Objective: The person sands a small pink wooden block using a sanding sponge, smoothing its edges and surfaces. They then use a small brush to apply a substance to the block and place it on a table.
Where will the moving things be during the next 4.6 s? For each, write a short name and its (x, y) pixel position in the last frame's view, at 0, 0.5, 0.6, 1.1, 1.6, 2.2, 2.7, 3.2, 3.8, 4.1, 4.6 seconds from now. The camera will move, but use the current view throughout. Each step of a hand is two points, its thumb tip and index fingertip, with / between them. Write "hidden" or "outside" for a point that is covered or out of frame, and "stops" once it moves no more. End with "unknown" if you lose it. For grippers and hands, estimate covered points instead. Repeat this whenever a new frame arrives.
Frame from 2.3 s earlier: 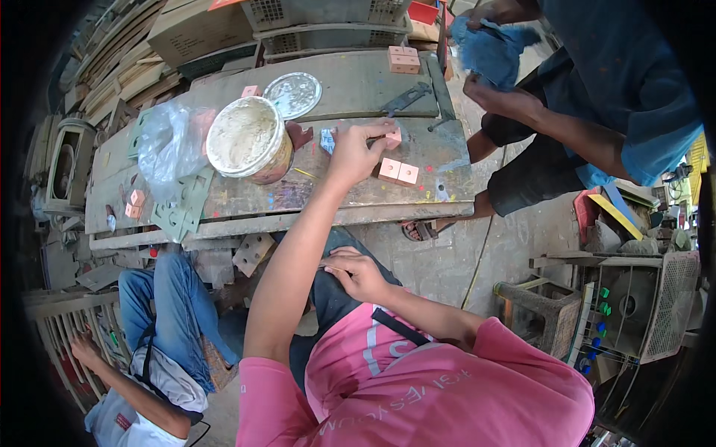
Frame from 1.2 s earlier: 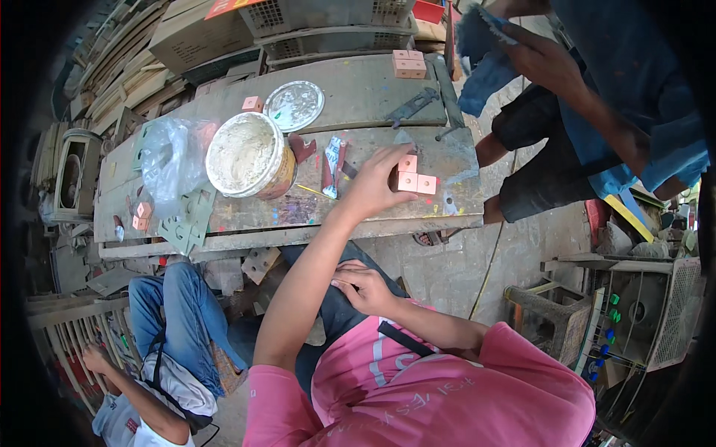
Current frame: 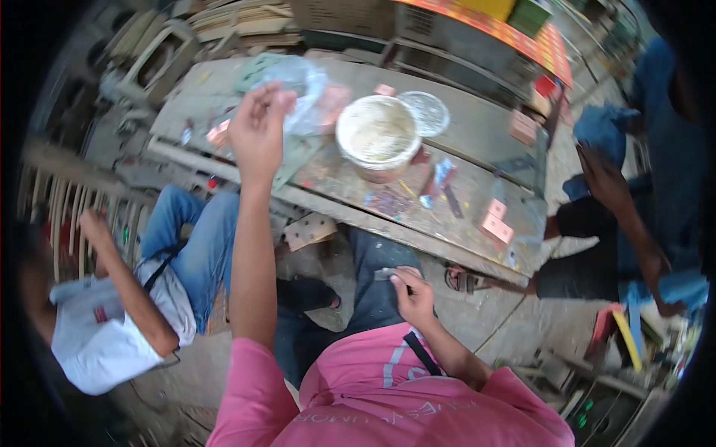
pink wooden block: hidden hidden hidden hidden (250, 181) (317, 264) (326, 263) (304, 247) hidden hidden hidden
clear plastic bag of blocks: (300, 95) (300, 95) (293, 117) (299, 107) (296, 102) (296, 102) (296, 102) (296, 102) (310, 66) (312, 73) (306, 75)
left hand: (295, 108)/(289, 87) (346, 118)/(339, 104) (345, 116)/(335, 104) (326, 100)/(313, 97) (266, 154)/(265, 169) (316, 248)/(319, 252) (327, 254)/(328, 250) (315, 234)/(312, 230) (292, 41)/(284, 40) (289, 53)/(284, 48) (280, 60)/(272, 58)
right hand: (393, 278)/(391, 273) (400, 275)/(397, 270) (400, 274)/(397, 270) (399, 274)/(396, 269) (401, 272)/(399, 269) (395, 265)/(394, 261) stops

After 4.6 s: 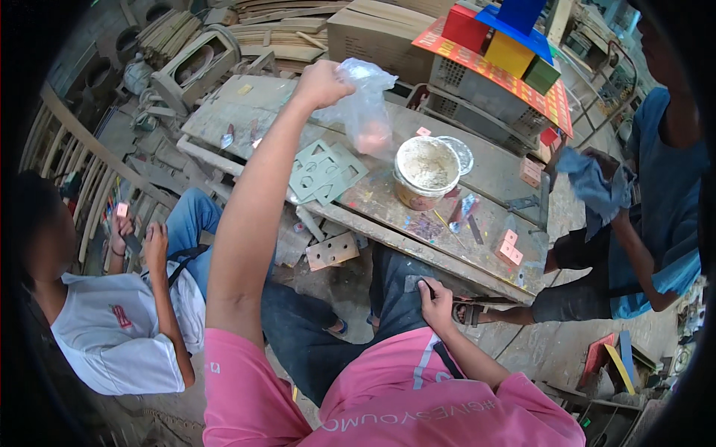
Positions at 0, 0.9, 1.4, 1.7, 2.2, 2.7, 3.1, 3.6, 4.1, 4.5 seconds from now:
pink wooden block: hidden (289, 148) (359, 278) (346, 269) (351, 270) (366, 279) hidden hidden hidden hidden
clear plastic bag of blocks: (361, 106) (346, 110) stops
dark gray sandpaper piece: (414, 284) (406, 282) (408, 282) (412, 282) (464, 245) (419, 276) (365, 269) (372, 270) (366, 270) (365, 269)
left hand: (350, 89)/(341, 85) (315, 135)/(314, 131) (357, 274)/(369, 256) (341, 265)/(351, 248) (356, 271)/(361, 255) (370, 278)/(378, 270) (355, 264)/(356, 264) stops
right hand: (421, 284)/(419, 280) (414, 284)/(413, 278) (416, 284)/(416, 278) (420, 281)/(418, 278) (467, 247)/(462, 244) (424, 278)/(426, 274) (376, 198)/(375, 187) (348, 128)/(377, 97) (523, 239)/(523, 234) (529, 251)/(523, 233)

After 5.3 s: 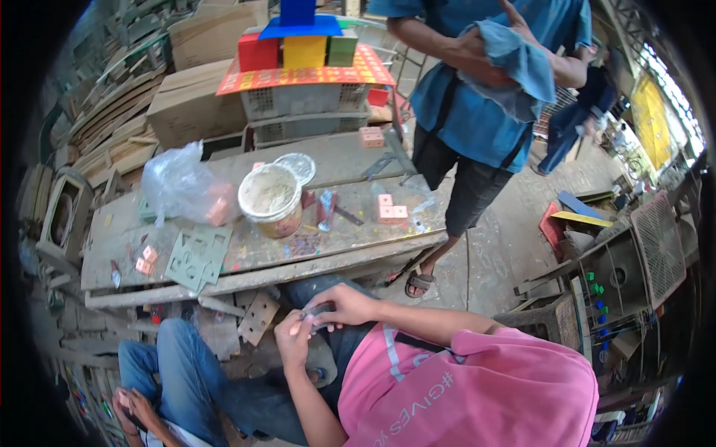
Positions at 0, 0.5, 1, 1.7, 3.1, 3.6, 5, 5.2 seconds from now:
pink wooden block: (295, 329) (280, 375) (213, 336) (261, 349) (267, 362) (272, 364) (268, 357) (274, 351)
dark gray sandpaper piece: (317, 314) (288, 294) (296, 291) (349, 220) (344, 208) stops
left hand: (307, 319)/(306, 316) (263, 373)/(276, 365) (224, 345)/(187, 317) (263, 351)/(257, 345) (252, 363)/(257, 350) (254, 357)/(262, 350) (277, 355)/(261, 349) (282, 348)/(267, 341)
right hand: (317, 320)/(305, 305) (290, 291)/(287, 291) (297, 287)/(294, 287) (352, 215)/(353, 207) (355, 331)/(370, 285) (340, 319)/(348, 293) (350, 223)/(351, 218) (338, 237)/(341, 231)

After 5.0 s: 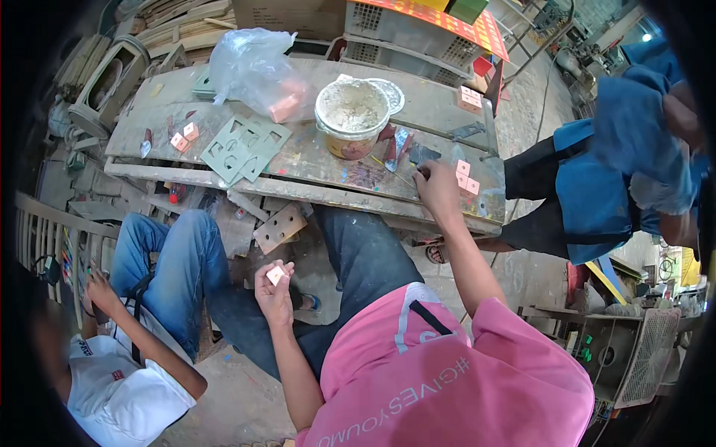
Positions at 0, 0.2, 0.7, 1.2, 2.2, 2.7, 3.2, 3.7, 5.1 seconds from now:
pink wooden block: (276, 275) (285, 271) (325, 249) (340, 280) (355, 287) (353, 296) (364, 318) (365, 328) (357, 301)
thin yellow brush: (378, 161) (378, 161) (427, 197) (414, 257) (457, 186) hidden hidden hidden (421, 284)
left hand: (286, 277)/(273, 265) (295, 271)/(282, 259) (338, 262)/(314, 225) (332, 292)/(345, 249) (352, 294)/(354, 259) (361, 312)/(353, 261) (392, 331)/(371, 288) (393, 334)/(371, 297) (370, 327)/(351, 268)
right hand: (416, 174)/(419, 169) (399, 182)/(404, 177) (419, 210)/(401, 226) (395, 271)/(388, 262) (443, 212)/(425, 207) (440, 292)/(398, 270) (434, 301)/(405, 297) (432, 318)/(405, 303) (428, 286)/(408, 274)

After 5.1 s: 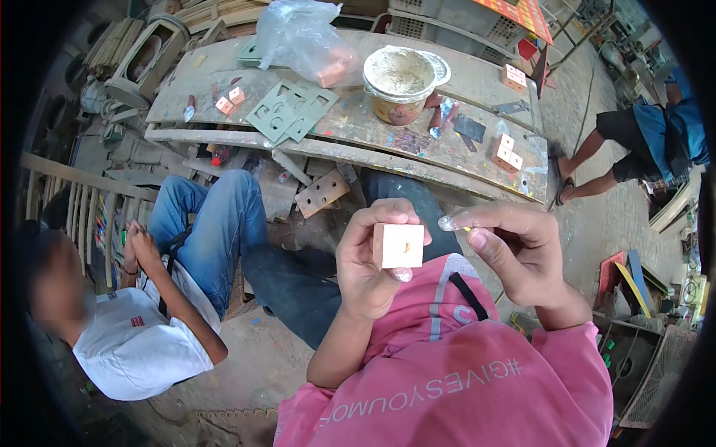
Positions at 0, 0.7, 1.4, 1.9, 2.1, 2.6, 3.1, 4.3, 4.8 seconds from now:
pink wooden block: (398, 246) (348, 260) (309, 275) (300, 275) (295, 272) (309, 261) (303, 247) (321, 259) (326, 260)
thin yellow brush: (465, 228) (409, 246) (364, 260) (350, 259) (344, 254) (334, 213) (349, 200) (333, 252) (334, 254)
left hand: (409, 274)/(395, 213) (353, 288)/(333, 217) (325, 300)/(283, 236) (309, 300)/(274, 234) (304, 300)/(271, 233) (317, 276)/(287, 223) (302, 261)/(293, 214) (336, 269)/(314, 238) (340, 269)/(316, 242)
right hand: (471, 236)/(452, 222) (413, 254)/(392, 238) (340, 285)/(326, 241) (327, 284)/(311, 243) (325, 279)/(308, 242) (311, 234)/(320, 232) (352, 190)/(342, 194) (359, 251)/(338, 244) (363, 254)/(339, 246)

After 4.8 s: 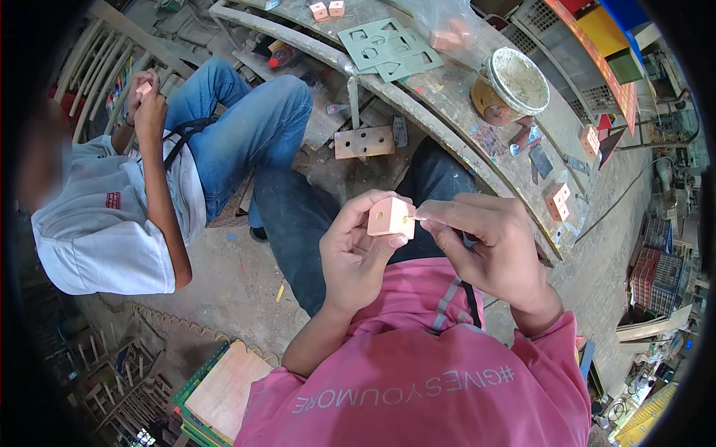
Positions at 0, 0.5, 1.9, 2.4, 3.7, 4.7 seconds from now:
pink wooden block: (392, 218) (359, 203) (389, 244) (389, 249) (389, 252) (403, 260)
thin yellow brush: (413, 218) (433, 212) hidden hidden hidden hidden
left hand: (404, 234)/(388, 193) (360, 220)/(354, 173) (401, 262)/(392, 217) (397, 269)/(396, 220) (401, 267)/(393, 227) (419, 280)/(407, 233)
right hand: (442, 231)/(425, 212) (451, 221)/(441, 208) (454, 268)/(427, 238) (458, 273)/(426, 239) (449, 282)/(429, 252) (463, 276)/(441, 263)

